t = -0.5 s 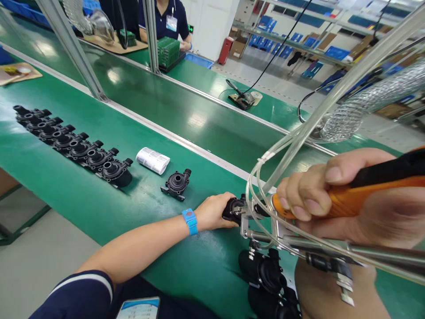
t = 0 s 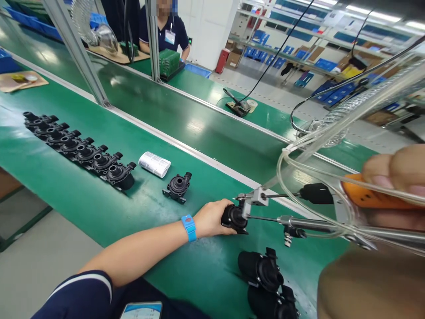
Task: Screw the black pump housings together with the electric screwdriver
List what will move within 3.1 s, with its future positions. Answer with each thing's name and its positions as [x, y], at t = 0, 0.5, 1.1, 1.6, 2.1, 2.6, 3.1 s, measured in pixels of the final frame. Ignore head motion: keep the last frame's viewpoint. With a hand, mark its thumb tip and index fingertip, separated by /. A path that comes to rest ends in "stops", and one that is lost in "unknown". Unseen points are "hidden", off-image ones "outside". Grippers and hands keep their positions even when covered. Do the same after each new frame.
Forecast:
orange electric screwdriver: [348, 186] [356, 182] [343, 168] outside outside outside outside
black pump housing: [234, 218] [234, 217] [233, 217] [236, 224] [241, 210] stops
black pump housing: [260, 269] [260, 269] [260, 269] [260, 269] [260, 269] [255, 284] [243, 308]
left hand: [236, 234]/[234, 206] [235, 233]/[234, 206] [235, 232]/[233, 207] [236, 235]/[235, 214] [241, 291]/[254, 241] [246, 283]/[246, 239] [214, 282]/[247, 254]

